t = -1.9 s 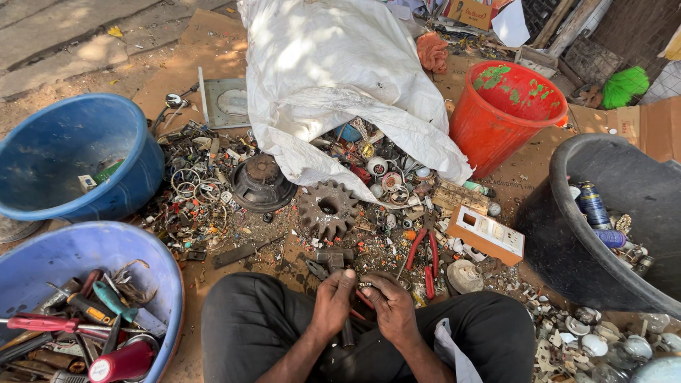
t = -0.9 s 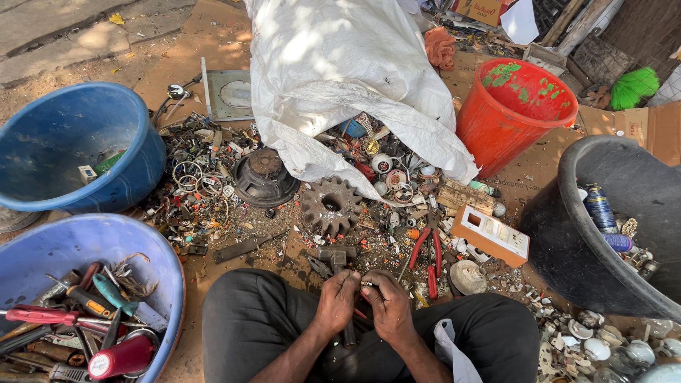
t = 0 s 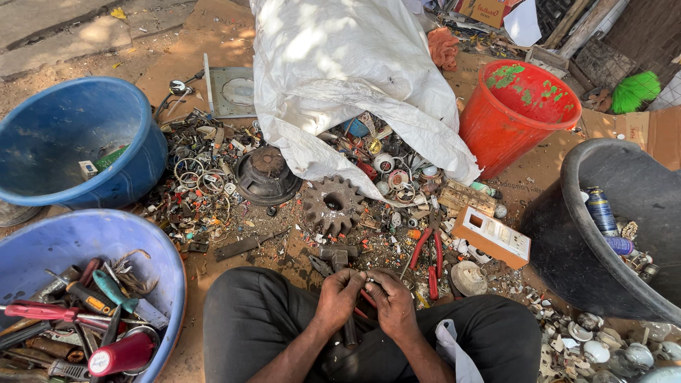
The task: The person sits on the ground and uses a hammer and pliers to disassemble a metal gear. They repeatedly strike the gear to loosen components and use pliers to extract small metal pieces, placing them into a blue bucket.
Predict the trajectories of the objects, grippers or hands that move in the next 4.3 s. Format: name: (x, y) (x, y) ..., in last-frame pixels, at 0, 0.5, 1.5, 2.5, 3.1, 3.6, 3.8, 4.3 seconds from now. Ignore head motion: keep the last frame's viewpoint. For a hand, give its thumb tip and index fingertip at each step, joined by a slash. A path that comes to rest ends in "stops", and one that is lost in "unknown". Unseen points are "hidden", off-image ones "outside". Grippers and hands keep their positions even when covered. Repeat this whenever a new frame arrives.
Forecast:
left hand: (361, 274)/(362, 287) (360, 275)/(364, 283) (357, 273)/(359, 288) (362, 275)/(361, 286) (358, 270)/(365, 270) (341, 264)/(352, 266) (352, 270)/(359, 271) (357, 272)/(362, 276)

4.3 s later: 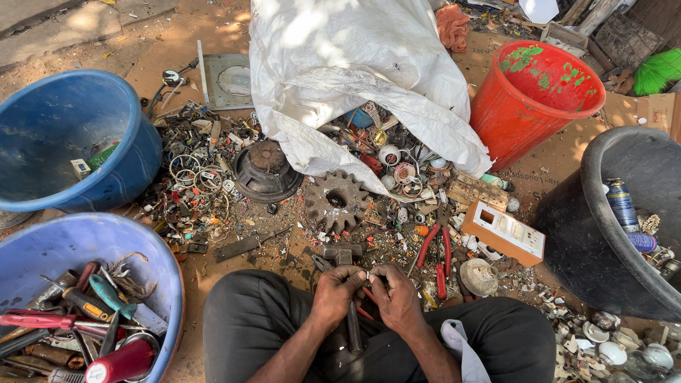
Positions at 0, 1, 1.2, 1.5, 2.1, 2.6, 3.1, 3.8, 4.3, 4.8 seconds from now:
metal hammer: (345, 257) (345, 257) (345, 257) (345, 257) (345, 257) (345, 257) (347, 233) (334, 190) (380, 235) (385, 258)
left hand: (362, 275)/(367, 278) (363, 279)/(364, 279) (360, 275)/(361, 283) (359, 269)/(361, 285) (359, 265)/(360, 284) (345, 241)/(344, 237) (325, 223)/(327, 213) (304, 228)/(303, 215) (339, 238)/(340, 237) (361, 272)/(359, 271)
right hand: (372, 277)/(373, 273) (371, 283)/(370, 273) (369, 286)/(368, 274) (371, 283)/(371, 271) (368, 283)/(369, 270) (357, 273)/(361, 259) (346, 280)/(350, 278) (355, 244)/(363, 224) (386, 259)/(390, 257) (382, 277)/(386, 274)

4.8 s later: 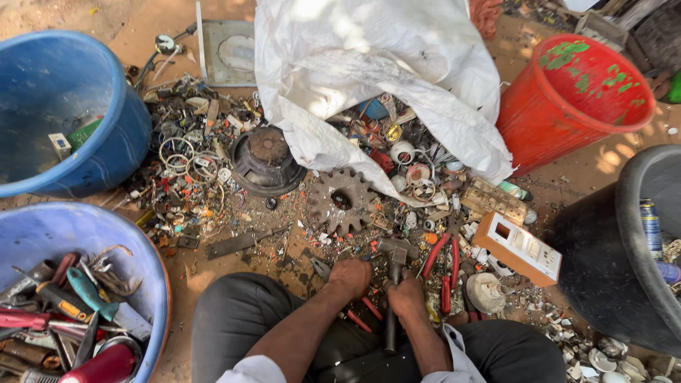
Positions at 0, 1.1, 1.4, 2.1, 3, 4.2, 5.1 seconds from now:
metal hammer: (396, 270) (366, 227) (367, 230) (378, 278) stops
left hand: (365, 274)/(363, 272) (323, 218)/(328, 212) (321, 220)/(325, 213) (351, 227)/(354, 220) (378, 308)/(386, 297) (377, 303)/(373, 307) (354, 260)/(353, 268)
right hand: (387, 282)/(391, 278) (367, 256)/(378, 230) (367, 256)/(377, 229) (370, 297)/(376, 286) (394, 304)/(385, 304) (385, 310)/(387, 306) (392, 278)/(392, 269)

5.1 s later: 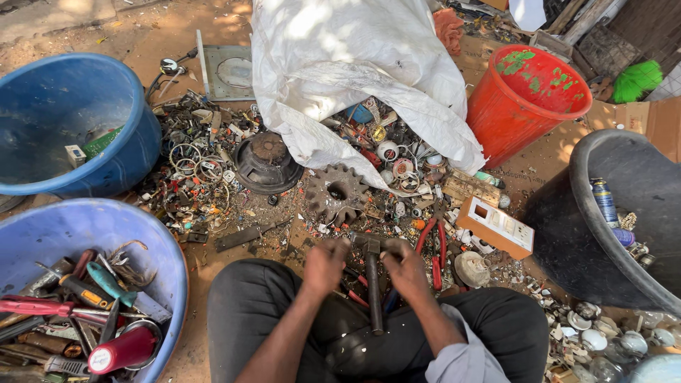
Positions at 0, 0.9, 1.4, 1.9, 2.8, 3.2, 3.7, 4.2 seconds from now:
pink and black handled pliers: (355, 287) (365, 263) (365, 292) (364, 287) (376, 285) stops
small metal part with white plastic cap: hidden hidden hidden (337, 237) (349, 244) (351, 240) (345, 240) (340, 236)
left hand: (346, 243)/(345, 253) (301, 216)/(310, 220) (338, 238)/(342, 244) (338, 240)/(341, 247) (352, 239)/(337, 262) (349, 237)/(350, 243) (349, 234)/(339, 249) (345, 231)/(351, 248)
right hand: (381, 259)/(381, 251) (361, 276)/(352, 263) (376, 314)/(356, 289) (378, 310)/(353, 290) (391, 317)/(388, 290) (389, 310)/(385, 280) stops

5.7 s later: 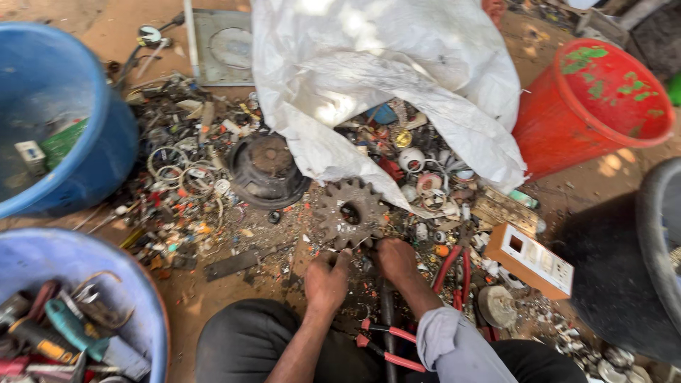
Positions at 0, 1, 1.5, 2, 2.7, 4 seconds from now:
left hand: (346, 252)/(341, 263) (369, 272)/(359, 273) (357, 285)/(355, 277) (359, 284)/(347, 287) (363, 273)/(357, 268) (401, 299)/(408, 293)
right hand: (377, 254)/(382, 256) outside (444, 260)/(442, 254) (436, 248)/(435, 249) (459, 247)/(457, 241) (414, 308)/(414, 298)

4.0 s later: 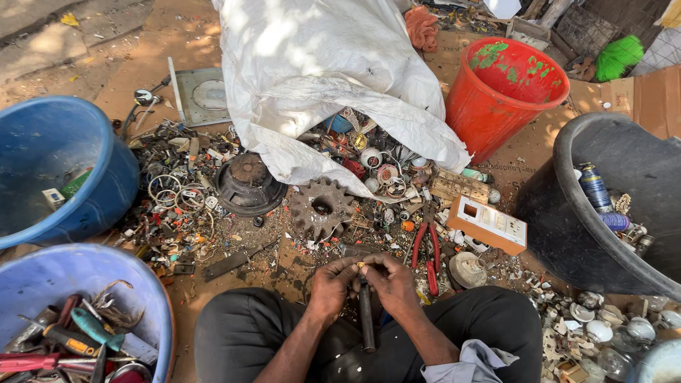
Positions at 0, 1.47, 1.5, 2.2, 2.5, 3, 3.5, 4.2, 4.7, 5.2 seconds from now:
small metal part with white plastic cap: hidden hidden hidden hidden hidden (299, 241) (328, 253) (351, 265) (348, 265) hidden
small brass piece: (361, 265) (349, 263) (347, 261) (256, 180) (258, 184) hidden hidden hidden hidden hidden
left hand: (355, 266)/(362, 261) (348, 260)/(352, 262) (342, 258)/(345, 259) (274, 238)/(271, 236) (275, 237)/(273, 234) (298, 242)/(300, 231) (323, 250)/(329, 241) (351, 270)/(350, 259) (348, 266)/(351, 262) (340, 269)/(335, 262)
right hand: (365, 270)/(365, 263) (358, 266)/(355, 257) (353, 264)/(351, 256) (258, 183)/(257, 176) (259, 186)/(258, 180) (413, 210)/(415, 202) (371, 271)/(376, 259) (358, 268)/(354, 268) (354, 273)/(355, 267) (279, 283)/(280, 275)

